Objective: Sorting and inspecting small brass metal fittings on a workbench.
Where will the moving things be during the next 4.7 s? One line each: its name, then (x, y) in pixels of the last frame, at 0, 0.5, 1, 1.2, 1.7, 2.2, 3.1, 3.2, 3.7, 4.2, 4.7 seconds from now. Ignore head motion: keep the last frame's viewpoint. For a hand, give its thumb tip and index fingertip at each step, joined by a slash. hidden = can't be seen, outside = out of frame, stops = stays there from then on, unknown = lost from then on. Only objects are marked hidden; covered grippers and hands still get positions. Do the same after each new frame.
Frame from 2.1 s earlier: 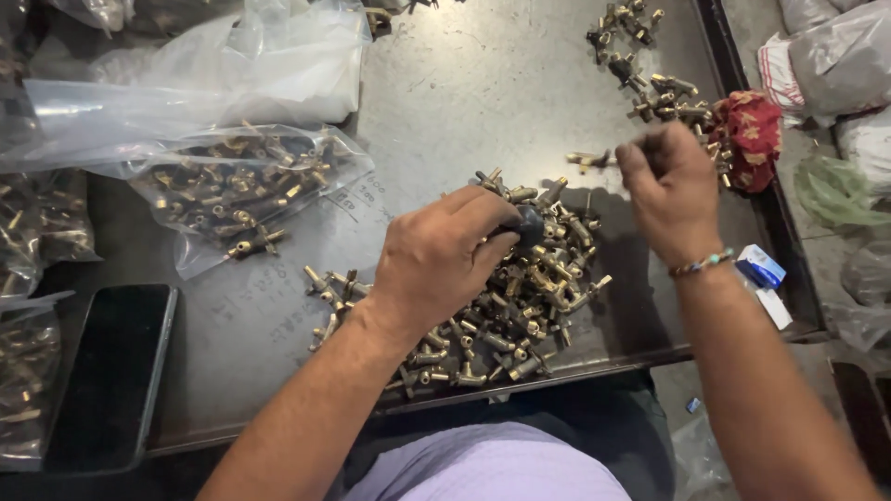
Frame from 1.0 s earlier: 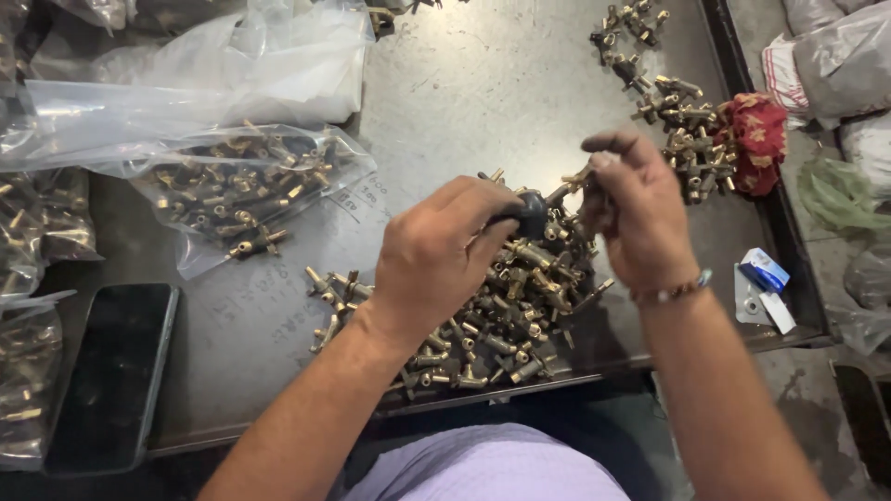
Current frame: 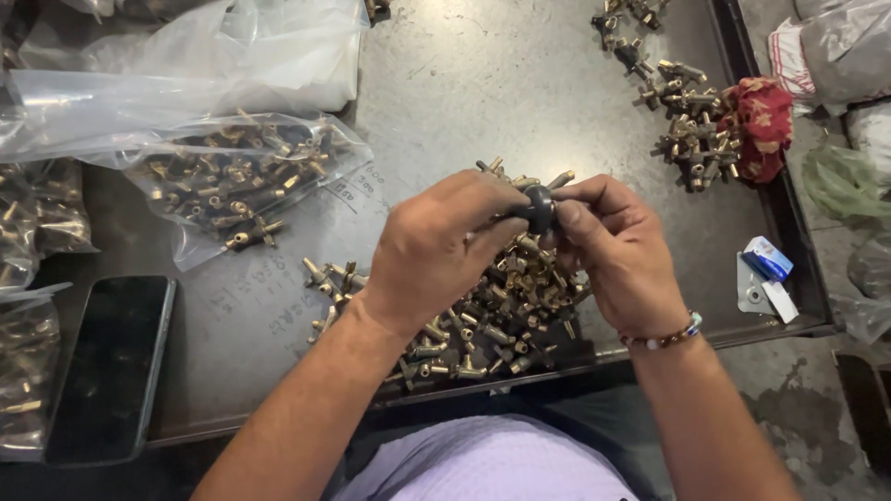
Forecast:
black round knob tool: (537, 210) (532, 216) (545, 221) (549, 226) (539, 215) (529, 224) (545, 225) (549, 224) (550, 236) (540, 244) (558, 246)
brass valve fitting: (555, 213) (553, 219) (567, 219) (571, 221) (599, 222) hidden hidden hidden hidden hidden hidden
brass valve fitting: hidden hidden hidden hidden hidden (698, 167) (595, 216) (585, 218) (576, 246) (560, 251) (580, 232)
left hand: (524, 223)/(521, 201) (515, 225)/(512, 198) (524, 232)/(524, 215) (528, 239)/(531, 221) (529, 224)/(527, 207) (515, 232)/(510, 214) (533, 234)/(528, 219) (532, 234)/(528, 215) (532, 242)/(527, 220) (520, 234)/(523, 225) (525, 260)/(544, 239)
right hand: (568, 208)/(556, 206) (563, 220)/(557, 217) (578, 217)/(571, 239) (582, 221)/(574, 250) (615, 218)/(596, 237) (674, 175)/(702, 170) (612, 235)/(607, 216) (609, 234)/(594, 222) (598, 241)/(575, 245) (569, 256)/(559, 237) (590, 238)/(575, 265)

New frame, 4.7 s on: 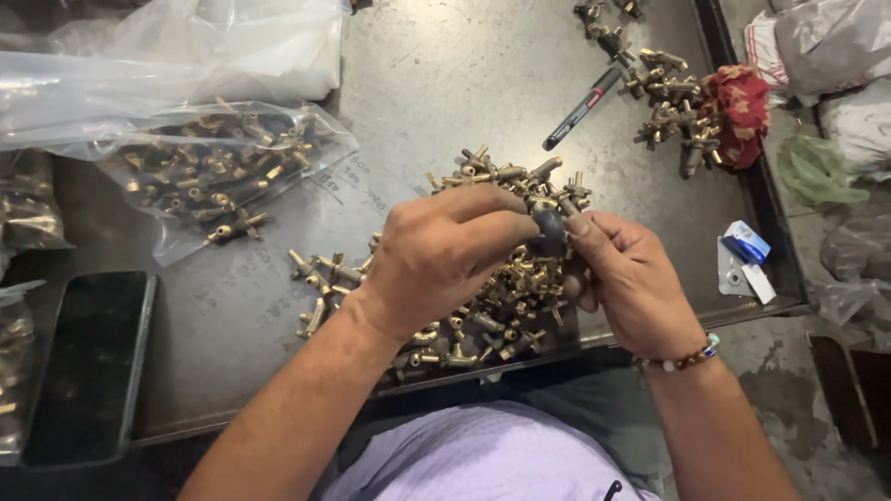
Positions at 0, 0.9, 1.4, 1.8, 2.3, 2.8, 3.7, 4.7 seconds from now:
black round knob tool: (548, 231) (523, 205) (528, 201) (531, 221) (514, 220) (535, 222) (488, 164) (517, 195)
brass valve fitting: (692, 154) (712, 141) (559, 219) (551, 236) (535, 225) (559, 231) hidden hidden
brass valve fitting: hidden hidden (533, 104) (533, 104) (533, 104) (533, 104) (550, 87) (545, 199)
left hand: (514, 246)/(534, 223) (507, 216)/(503, 198) (507, 209)/(509, 185) (511, 223)/(513, 198) (496, 215)/(498, 203) (509, 232)/(521, 209) (476, 170)/(473, 145) (498, 201)/(493, 177)
right hand: (579, 222)/(564, 250) (710, 157)/(725, 152) (570, 233)/(567, 215) (552, 243)/(550, 227) (540, 240)/(541, 211) (574, 226)/(556, 242) (554, 109)/(577, 81) (565, 200)/(543, 203)

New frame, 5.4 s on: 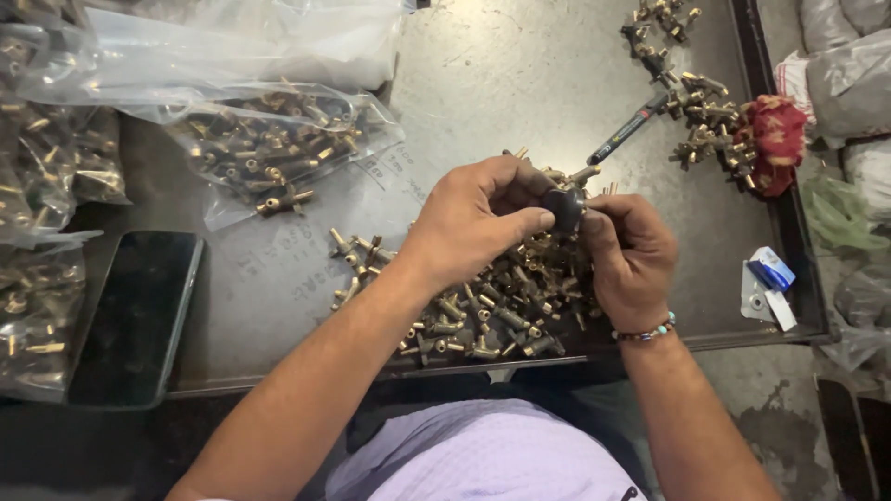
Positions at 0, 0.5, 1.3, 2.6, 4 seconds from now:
black round knob tool: (562, 210) (582, 221) (551, 171) (562, 140) (559, 168)
black marker pen: (624, 132) (624, 132) (597, 102) (432, 63) (432, 63)
handful of brass fittings: (657, 29) (657, 29) (657, 29) outside (657, 61)
left hand: (545, 218)/(547, 195) (552, 225)/(568, 206) (530, 182)/(531, 161) (545, 158)/(547, 132) (543, 187)/(542, 165)
right hand: (592, 216)/(588, 211) (606, 211)/(591, 228) (581, 125)/(594, 100) (644, 9)/(669, 11) (622, 105)/(646, 80)

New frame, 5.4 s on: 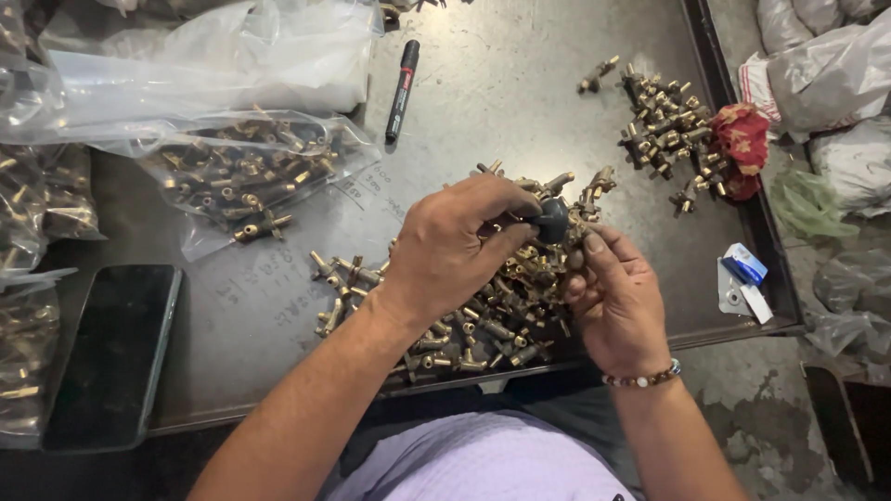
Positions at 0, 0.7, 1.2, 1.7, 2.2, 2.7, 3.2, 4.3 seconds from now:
black round knob tool: (550, 220) (553, 245) (543, 235) (565, 246) (531, 201) (533, 204) (551, 223) (540, 214)
brass valve fitting: (581, 237) (569, 259) (564, 240) (584, 253) hidden hidden hidden hidden
brass valve fitting: hidden hidden hidden hidden hidden (621, 205) (582, 228) (578, 224)
left hand: (530, 231)/(530, 206) (533, 246)/(542, 224) (527, 230)/(529, 221) (541, 258)/(553, 236) (510, 209)/(512, 192) (515, 217)/(514, 197) (531, 232)/(531, 208) (524, 220)/(523, 202)
right hand: (594, 243)/(586, 231) (582, 255)/(570, 243) (571, 262)/(575, 238) (599, 250)/(583, 259) (632, 178)/(620, 145) (642, 200)/(653, 189) (598, 240)/(600, 221) (609, 232)/(608, 222)

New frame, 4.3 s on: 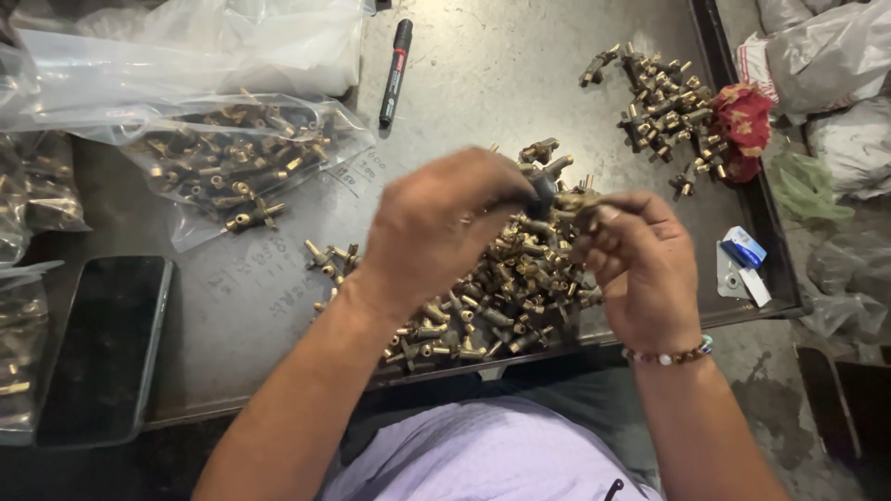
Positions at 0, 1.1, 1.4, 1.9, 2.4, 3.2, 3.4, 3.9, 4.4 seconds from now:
black round knob tool: (539, 196) (518, 160) (529, 181) (522, 199) (549, 208) (540, 189) (532, 197) (535, 182) (556, 214)
brass valve fitting: hidden (561, 153) (553, 191) (545, 199) (571, 211) hidden hidden hidden hidden
brass valve fitting: (600, 65) (600, 65) (600, 65) (600, 65) (600, 65) (600, 65) (579, 49) (598, 155) (588, 223)
left hand: (522, 203)/(521, 185) (503, 177)/(498, 155) (510, 191)/(513, 170) (505, 191)/(504, 178) (524, 219)/(537, 193) (523, 207)/(522, 189) (516, 210)/(516, 191) (521, 199)/(516, 177) (536, 226)/(537, 200)
right hand: (607, 217)/(606, 206) (579, 161)/(582, 147) (572, 199)/(567, 188) (552, 218)/(556, 197) (580, 212)/(568, 204) (599, 67)/(610, 47) (582, 57)/(596, 40) (627, 150)/(625, 157) (604, 227)/(595, 235)

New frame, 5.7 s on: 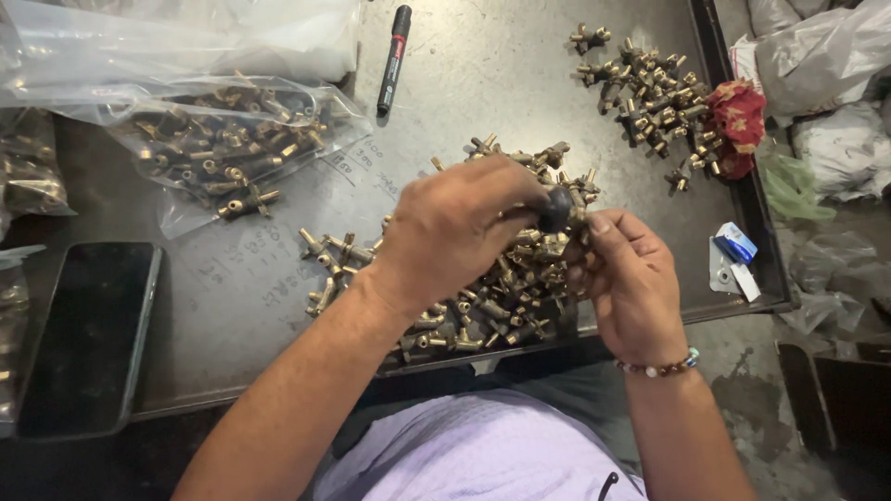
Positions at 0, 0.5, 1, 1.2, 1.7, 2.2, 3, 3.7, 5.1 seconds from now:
black round knob tool: (554, 209) (526, 172) (522, 171) (534, 173) (531, 240) (545, 254) (556, 268) (559, 260) (562, 219)
brass valve fitting: hidden hidden (636, 99) (613, 243) (607, 259) (576, 269) (565, 279) (576, 262) hidden
brass valve fitting: hidden hidden hidden (633, 139) (633, 139) (633, 139) (633, 139) (633, 139) (623, 187)
left hand: (535, 214)/(537, 197) (507, 181)/(505, 163) (502, 184)/(501, 160) (512, 184)/(513, 161) (513, 255)/(511, 237) (521, 271)/(519, 247) (534, 278)/(532, 255) (539, 270)/(536, 244) (541, 235)/(539, 209)
right hand: (601, 225)/(584, 231) (605, 95)/(640, 82) (630, 110)/(649, 103) (617, 247)/(636, 234) (616, 269)/(622, 254) (586, 280)/(591, 261) (571, 291)/(571, 271) (579, 280)/(584, 256) (646, 196)/(641, 175)

